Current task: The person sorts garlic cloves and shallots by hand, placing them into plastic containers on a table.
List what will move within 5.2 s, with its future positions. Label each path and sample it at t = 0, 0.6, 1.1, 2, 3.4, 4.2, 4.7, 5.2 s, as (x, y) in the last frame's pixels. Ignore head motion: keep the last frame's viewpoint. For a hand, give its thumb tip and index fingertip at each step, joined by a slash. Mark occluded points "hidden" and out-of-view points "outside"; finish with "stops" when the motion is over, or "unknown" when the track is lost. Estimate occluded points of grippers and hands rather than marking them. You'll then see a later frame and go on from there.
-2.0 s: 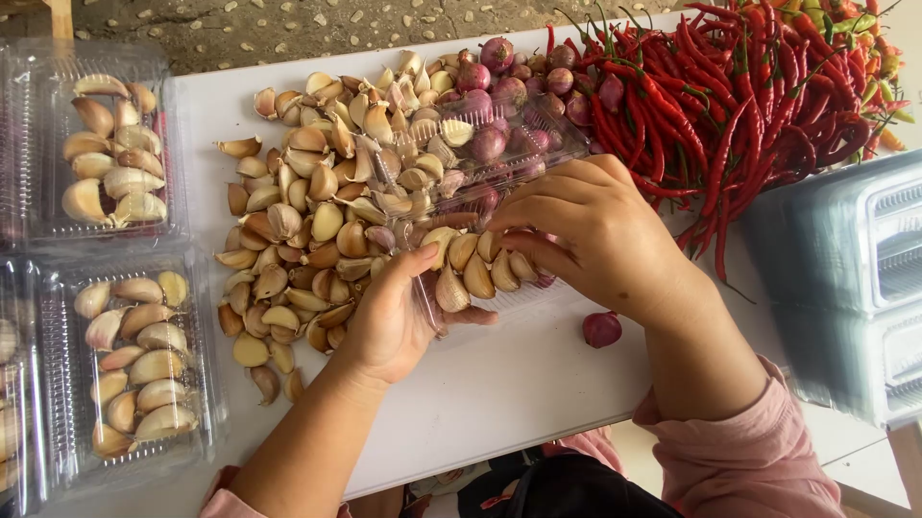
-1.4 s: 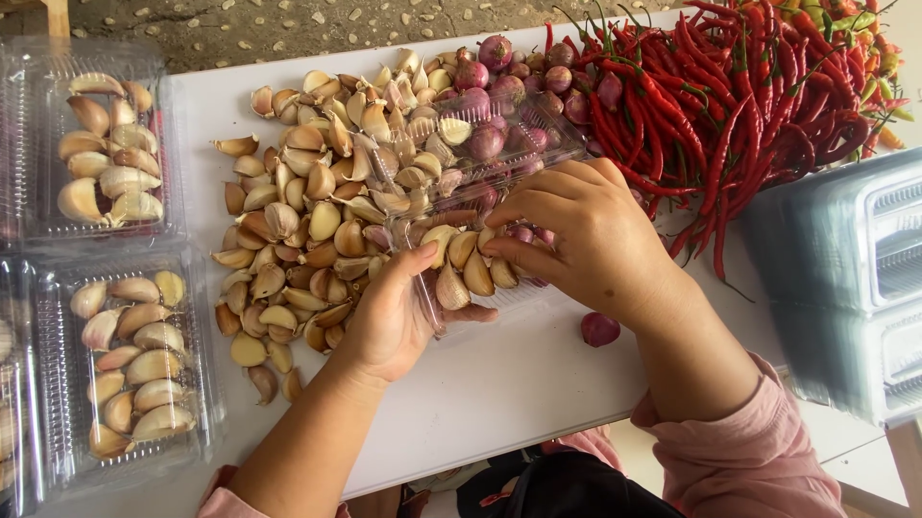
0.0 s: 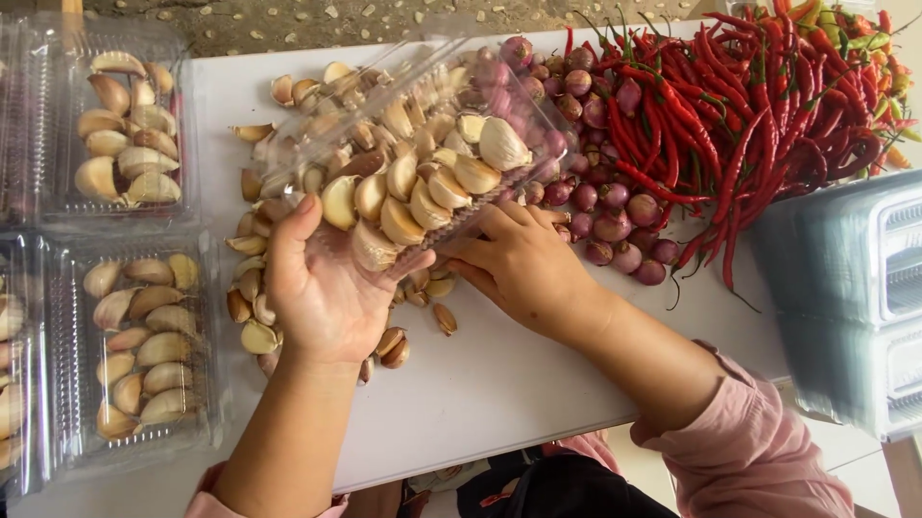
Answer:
clear plastic clamshell container: (411, 151) (405, 145) (448, 185) (497, 212) (404, 153) (423, 162) (469, 190) (481, 203)
tan garlic clove: (402, 173) (390, 163) (452, 196) (508, 242) (393, 168) (422, 184) (471, 216) (484, 229)
cream and brown garlic clove: hidden (492, 270) (598, 199) (541, 233) (424, 145) (453, 161) (506, 205) (512, 221)
pale yellow garlic clove: hidden hidden hidden hidden hidden (537, 368) (576, 196) (549, 206)
left hand: (315, 201)/(361, 177) (314, 199)/(352, 163) (386, 213)/(425, 177) (449, 245)/(492, 222) (317, 202)/(358, 174) (352, 207)/(396, 172) (403, 236)/(443, 196) (420, 249)/(467, 229)
right hand: (448, 262)/(435, 249) (487, 288)/(484, 276) (611, 219)/(587, 184) (550, 239)/(541, 220) (452, 302)/(457, 283) (543, 374)/(511, 384) (576, 210)/(586, 179) (549, 214)/(560, 189)

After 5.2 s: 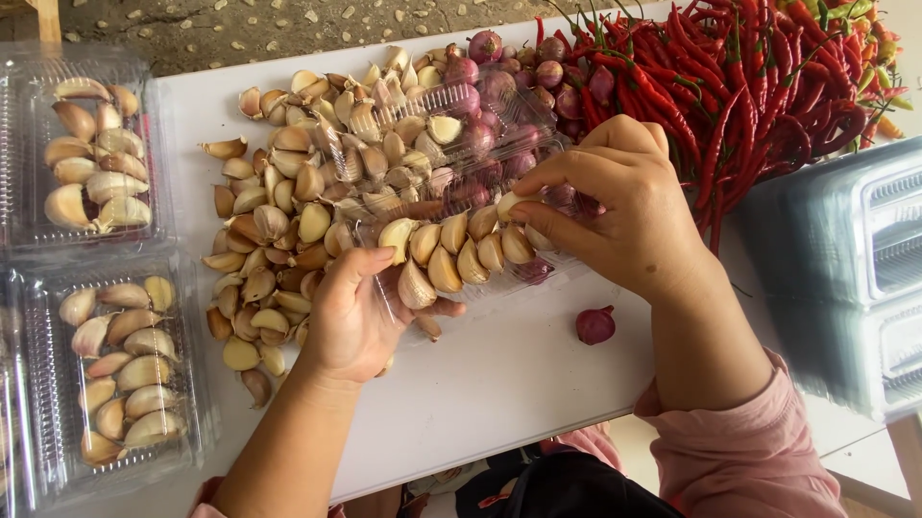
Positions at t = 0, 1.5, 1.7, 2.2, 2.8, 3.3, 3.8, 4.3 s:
clear plastic clamshell container: (449, 206) (452, 207) (450, 206) (451, 206) (409, 181) (389, 168) (398, 175) (400, 171)
tan garlic clove: (454, 232) (458, 234) (454, 230) (454, 230) (391, 197) (379, 192) (395, 198) (397, 198)
cream and brown garlic clove: (483, 222) (484, 220) (480, 217) (481, 216) (420, 174) (405, 166) (421, 176) (422, 177)
pale yellow garlic clove: (513, 206) (508, 207) (504, 206) (507, 206) (449, 163) (434, 154) (450, 164) (450, 165)
left hand: (389, 257)/(439, 233) (396, 254)/(442, 220) (392, 250)/(437, 218) (391, 250)/(438, 220) (317, 231)/(361, 184) (311, 227)/(347, 186) (327, 228)/(371, 182) (330, 230)/(372, 185)
right hand: (514, 214)/(523, 188) (515, 210)/(512, 194) (518, 204)/(512, 196) (530, 191)/(517, 187) (551, 308)/(538, 336) (447, 298)/(421, 280) (431, 287)/(410, 283) (421, 325)/(421, 305)

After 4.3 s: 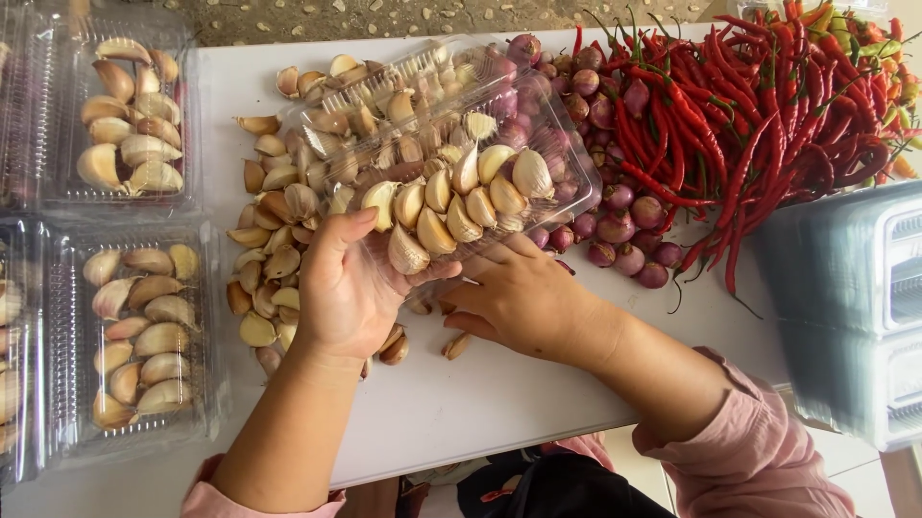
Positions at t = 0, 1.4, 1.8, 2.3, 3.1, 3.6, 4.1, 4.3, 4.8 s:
clear plastic clamshell container: (444, 163) (493, 204) (491, 203) (404, 146) (407, 145) (410, 149) (457, 175) (509, 204) (502, 212)
tan garlic clove: (438, 189) (506, 239) (503, 238) (392, 167) (405, 172) (409, 174) (457, 203) (500, 240) (509, 249)
cream and brown garlic clove: (465, 170) (530, 232) (527, 231) (420, 142) (431, 147) (437, 152) (484, 184) (528, 227) (536, 237)
pale yellow garlic clove: (494, 161) hidden hidden (449, 129) (459, 137) (466, 141) (513, 177) (554, 223) (559, 233)
slender tan garlic clove: hidden (518, 214) (495, 216) (376, 143) (387, 149) (395, 153) (448, 181) (496, 217) (504, 227)
small pale garlic clove: hidden hidden hidden hidden hidden (541, 222) (602, 382) (598, 238) (556, 207)
left hand: (371, 213)/(413, 174) (450, 250)/(491, 217) (448, 247)/(489, 218) (313, 203)/(359, 158) (331, 204)/(364, 169) (338, 209)/(374, 170) (399, 223)/(429, 181) (447, 253)/(482, 222) (455, 260)/(495, 230)
right hand: (444, 318)/(445, 298) (538, 216)/(537, 208) (555, 211)/(521, 206) (607, 200)/(573, 213) (533, 273)/(521, 249) (530, 283)/(537, 268) (597, 395)/(599, 376) (576, 236)/(589, 229) (561, 205)/(557, 193)

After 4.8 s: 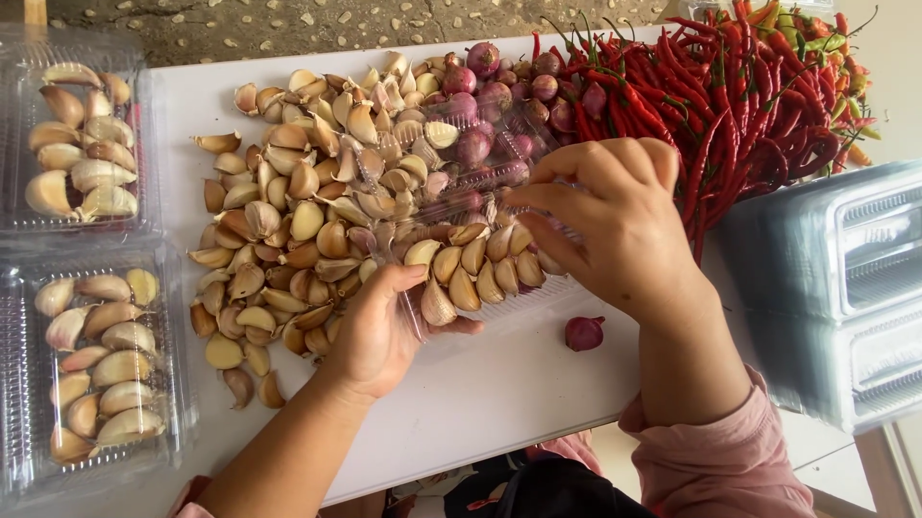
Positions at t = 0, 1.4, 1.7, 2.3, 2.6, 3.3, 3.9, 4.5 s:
clear plastic clamshell container: (464, 219) (342, 154) (408, 181) (440, 203) (350, 164) (330, 165) (344, 166) (343, 154)
tan garlic clove: (473, 255) (341, 185) (408, 214) (439, 233) (334, 186) (335, 187) (346, 190) (351, 187)
cream and brown garlic clove: (498, 242) (368, 160) (436, 195) (465, 216) (359, 159) (360, 162) (371, 165) (374, 161)
pale yellow garlic clove: (520, 236) (395, 144) (462, 186) (493, 211) (388, 144) (386, 146) (399, 149) (401, 148)
slender tan garlic clove: (467, 233) (323, 164) (398, 192) (431, 211) (314, 166) (316, 167) (329, 169) (332, 167)
small yellowish garlic clove: hidden (446, 326) (577, 290) (499, 193) (392, 119) (388, 122) (402, 126) (404, 125)
left hand: (418, 269)/(458, 237) (269, 223)/(307, 180) (345, 240)/(379, 199) (376, 248)/(424, 213) (257, 226)/(294, 158) (266, 222)/(312, 183) (279, 223)/(330, 189) (288, 226)/(331, 189)
right hand: (517, 209)/(512, 198) (443, 328)/(446, 329) (579, 292)/(579, 292) (560, 164)/(556, 163) (456, 381)/(435, 371) (360, 351)/(344, 342) (383, 339)/(380, 322) (349, 378)/(359, 359)

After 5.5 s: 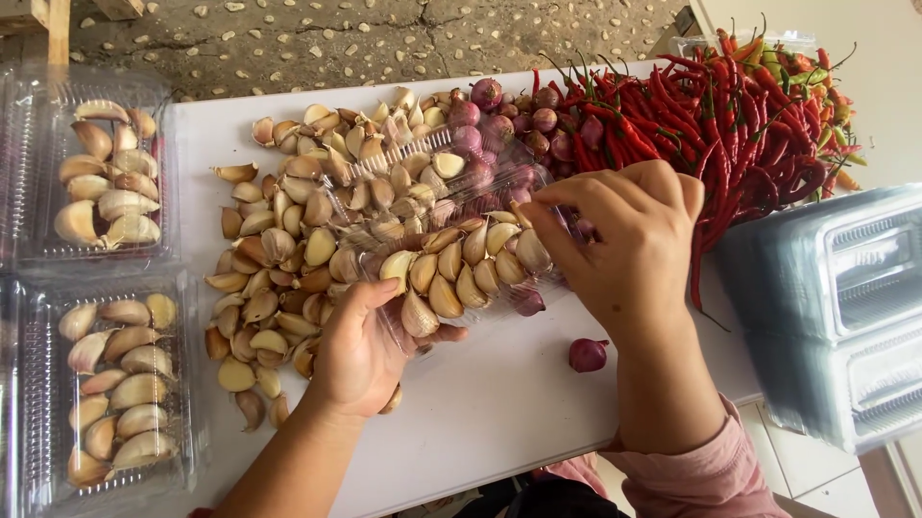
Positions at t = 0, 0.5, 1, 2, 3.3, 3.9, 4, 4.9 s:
clear plastic clamshell container: (444, 227) (443, 223) (461, 223) (237, 338) outside outside outside outside
tan garlic clove: (449, 259) (447, 258) (454, 269) (244, 394) hidden hidden hidden hidden
cream and brown garlic clove: (474, 243) (474, 242) (483, 255) (261, 363) (11, 419) hidden hidden hidden
pale yellow garlic clove: (500, 236) (502, 235) (511, 252) (303, 332) (33, 371) hidden hidden (16, 396)
slender tan garlic clove: (441, 239) (440, 236) (446, 246) (193, 388) outside (15, 435) (11, 439) outside
small yellowish garlic clove: (501, 217) (503, 216) (513, 232) (280, 315) outside hidden hidden outside
small brown garlic clove: (520, 214) (524, 215) (537, 234) hidden (8, 346) hidden hidden outside
left hand: (393, 279)/(430, 247) (386, 283)/(423, 237) (390, 279)/(437, 248) (125, 515)/(96, 346) outside outside outside outside
right hand: (522, 202)/(547, 199) (529, 215)/(562, 153) (631, 141)/(582, 107) (389, 220)/(334, 177) (41, 283)/(40, 265) outside outside outside

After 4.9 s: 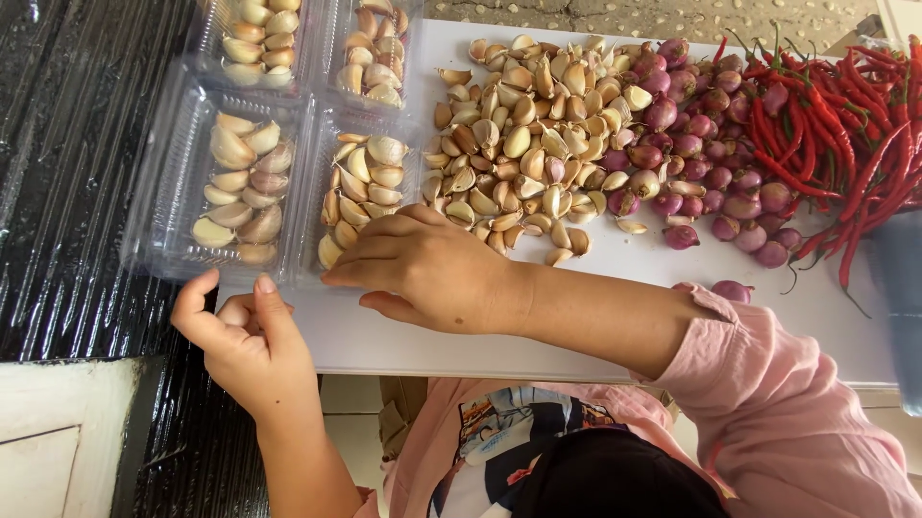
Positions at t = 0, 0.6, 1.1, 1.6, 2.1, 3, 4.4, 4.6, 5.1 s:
clear plastic clamshell container: (295, 184) (311, 189) (306, 191) (305, 187) (308, 185) (327, 173) hidden hidden hidden
cream and brown garlic clove: hidden hidden (358, 186) (354, 178) (351, 177) (372, 164) hidden hidden hidden
pale yellow garlic clove: (356, 164) (366, 163) (361, 165) (358, 157) (354, 156) (380, 143) hidden hidden hidden
slender tan garlic clove: (330, 206) (341, 204) (336, 210) (334, 204) (330, 200) (353, 188) hidden hidden hidden
small yellowish garlic clove: (343, 151) (356, 150) (350, 151) (346, 145) (346, 143) (367, 131) hidden hidden hidden
small brown garlic clove: (350, 138) (362, 136) (352, 138) (350, 131) (348, 130) (374, 116) hidden hidden hidden
left hand: (260, 283)/(219, 283) (316, 260)/(304, 237) (335, 265)/(302, 241) (339, 259)/(289, 233) (326, 254)/(281, 228) (446, 250)/(406, 212) outside outside outside
right hand: (362, 300)/(330, 276) (374, 246)/(360, 208) (423, 162)/(418, 112) (417, 150)/(411, 106) (417, 164)/(410, 112) (456, 169)/(442, 119) outside outside outside

